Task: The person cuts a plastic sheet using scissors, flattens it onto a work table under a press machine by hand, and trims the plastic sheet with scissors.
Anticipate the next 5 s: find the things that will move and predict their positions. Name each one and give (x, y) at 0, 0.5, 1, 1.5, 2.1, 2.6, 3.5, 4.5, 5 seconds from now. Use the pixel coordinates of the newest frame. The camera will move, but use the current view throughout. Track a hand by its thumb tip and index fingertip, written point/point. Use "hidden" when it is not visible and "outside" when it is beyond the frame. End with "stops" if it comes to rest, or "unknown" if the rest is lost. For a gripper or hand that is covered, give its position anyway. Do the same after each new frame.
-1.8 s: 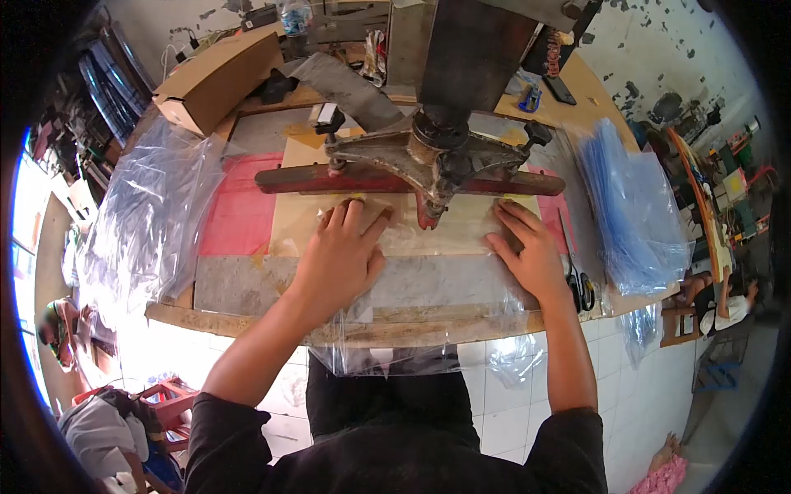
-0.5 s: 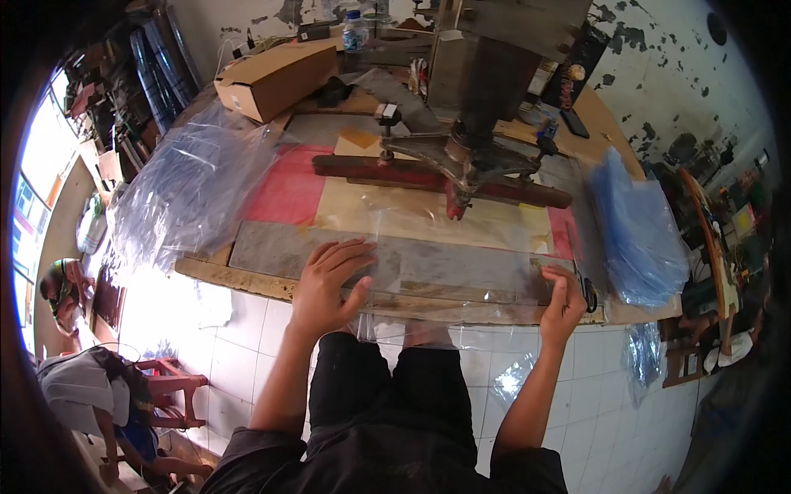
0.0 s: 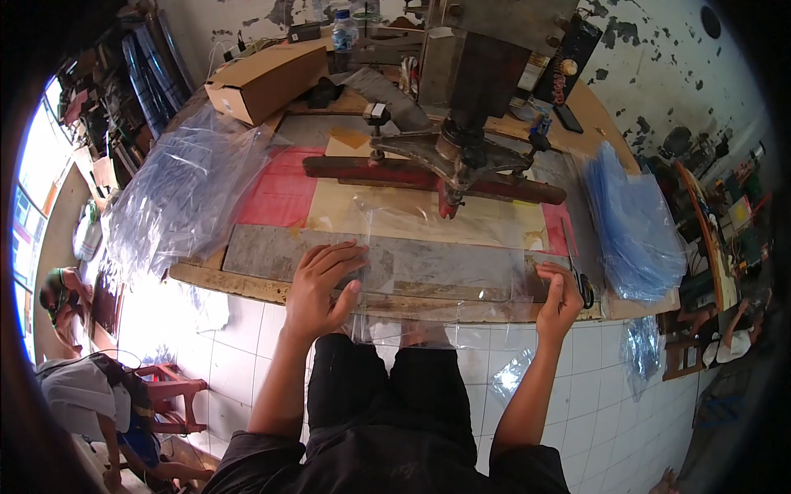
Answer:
clear plastic sheet: (442, 274) (443, 274) (442, 274) (442, 273) (440, 275) (436, 277) (451, 343) (433, 317) (437, 268)
left hand: (359, 284)/(363, 264) (359, 282)/(362, 263) (360, 281)/(362, 264) (360, 279)/(361, 265) (354, 283)/(357, 265) (350, 277)/(355, 256) (310, 304)/(308, 267) (336, 247)/(337, 240) (363, 200)/(366, 194)
right hand: (557, 273)/(543, 274) (558, 274)/(543, 274) (558, 273)/(543, 274) (559, 273)/(544, 273) (543, 267)/(536, 258) (510, 222)/(519, 219) (603, 330)/(610, 298) (521, 263)/(524, 242) (509, 223)/(506, 206)

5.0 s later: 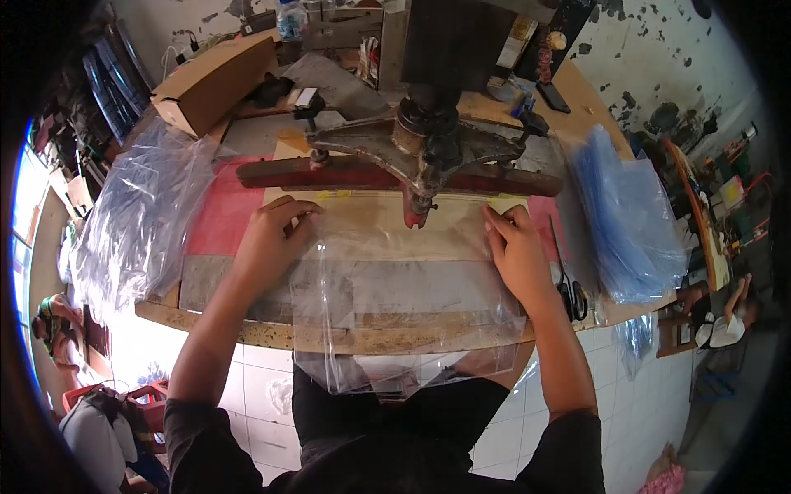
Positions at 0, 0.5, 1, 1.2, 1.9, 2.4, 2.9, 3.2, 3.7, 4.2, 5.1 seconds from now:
clear plastic sheet: (405, 291) (407, 281) (407, 280) (407, 280) (408, 278) (400, 278) (388, 276) stops
left hand: (311, 220)/(315, 210) (310, 213)/(315, 205) (312, 212)/(317, 204) (310, 212)/(317, 203) (315, 219)/(320, 203) (329, 247)/(337, 212) stops
right hand: (490, 229)/(486, 209) (489, 230)/(487, 209) (490, 232)/(488, 206) (489, 229)/(488, 206) (489, 228)/(487, 206) (474, 238)/(470, 206) (462, 240)/(467, 201) stops

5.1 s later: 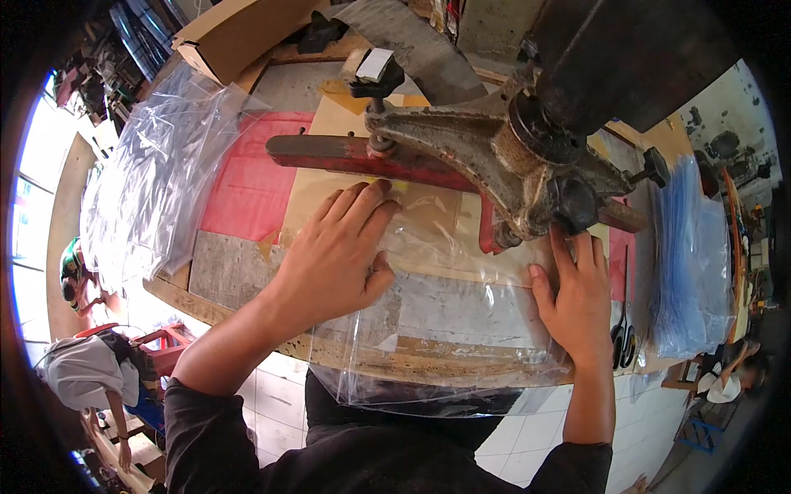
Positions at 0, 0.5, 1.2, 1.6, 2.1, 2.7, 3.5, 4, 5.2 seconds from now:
clear plastic sheet: (441, 305) (448, 302) (474, 312) (467, 334) (476, 355) (476, 356) (472, 354) (460, 351) outside
left hand: (375, 257)/(392, 204) (376, 259)/(390, 206) (377, 261)/(395, 207) (369, 292)/(381, 231) (334, 333)/(348, 301) (328, 335)/(344, 309) (326, 334)/(343, 312) (327, 333)/(337, 308) outside
right hand: (539, 269)/(557, 226) (538, 271)/(556, 225) (539, 272)/(564, 228) (552, 307)/(571, 266) (606, 344)/(602, 333) (603, 346)/(596, 332) (598, 342)/(594, 330) (602, 321)/(599, 294) outside

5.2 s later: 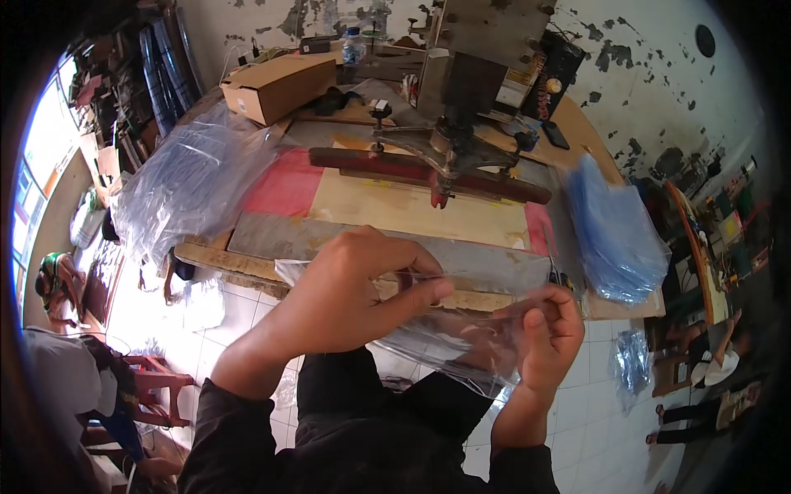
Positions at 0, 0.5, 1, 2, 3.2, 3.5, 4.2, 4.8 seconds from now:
clear plastic sheet: (433, 315) (428, 327) (422, 329) (421, 313) (195, 228) (335, 245) (349, 270) (391, 330)
left hand: (438, 291)/(430, 280) (408, 304)/(397, 295) (385, 305)/(370, 287) (321, 244)/(349, 256) (115, 406)/(95, 379) (379, 352)/(387, 341) (394, 356)/(394, 340) (382, 302)/(385, 261)
right hand: (532, 314)/(531, 291) (543, 318)/(537, 288) (544, 313)/(544, 286) (555, 284)/(550, 267) (452, 371)/(459, 326) (429, 339)/(394, 320) (407, 344)/(405, 334) (448, 320)/(447, 310)

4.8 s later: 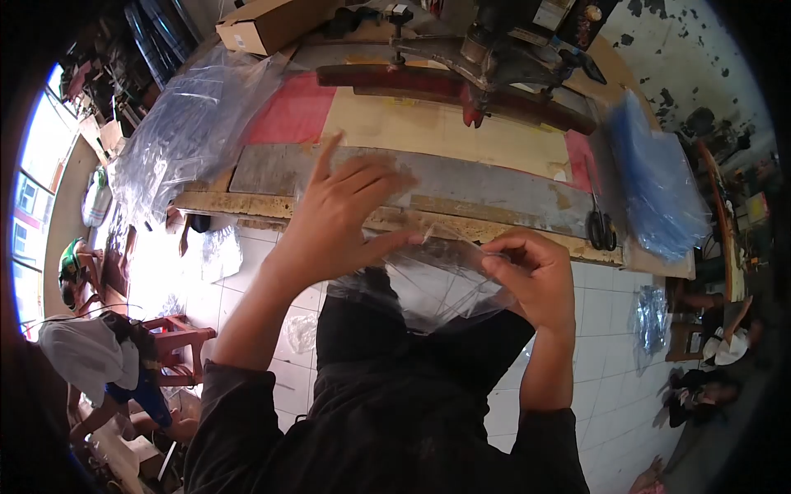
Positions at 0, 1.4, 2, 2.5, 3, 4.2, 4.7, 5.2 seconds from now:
clear plastic sheet: (420, 272) (327, 250) (344, 225) (328, 249) (344, 202) (337, 240) (333, 240) (329, 238)
black-handled scissors: (598, 216) (598, 216) (596, 216) (522, 294) (488, 301) (444, 314) stops
left hand: (409, 236)/(412, 185) (404, 332)/(375, 286) (444, 325)/(438, 283) (404, 307)/(390, 266) (428, 301)/(415, 245) (402, 308)/(390, 268) (403, 303)/(380, 258) (402, 302)/(375, 257)
right hand: (488, 260)/(487, 247) (470, 272)/(473, 265) (601, 236)/(612, 228) (517, 329)/(513, 309) (487, 359)/(456, 322) (436, 361)/(437, 344) (434, 358)/(439, 346) (430, 354)/(439, 349)

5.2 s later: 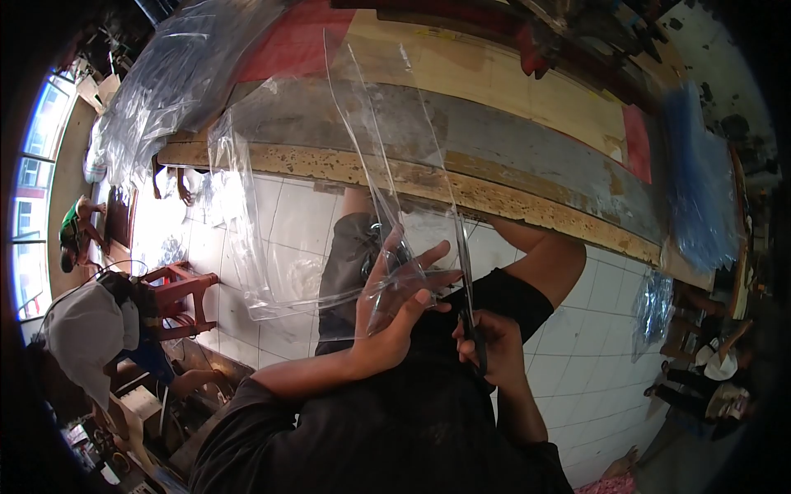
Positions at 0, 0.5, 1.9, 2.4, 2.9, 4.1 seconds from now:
clear plastic sheet: (336, 201) (333, 198) hidden (338, 193) (344, 194) (351, 191)
black-handled scissors: (468, 296) (469, 294) (469, 282) (469, 275) (473, 273) (483, 278)
right hand: (449, 347)/(459, 338) (450, 345)/(460, 340) (449, 331)/(457, 332) (452, 329)/(453, 325) (455, 321)/(456, 308) (460, 313)/(461, 309)

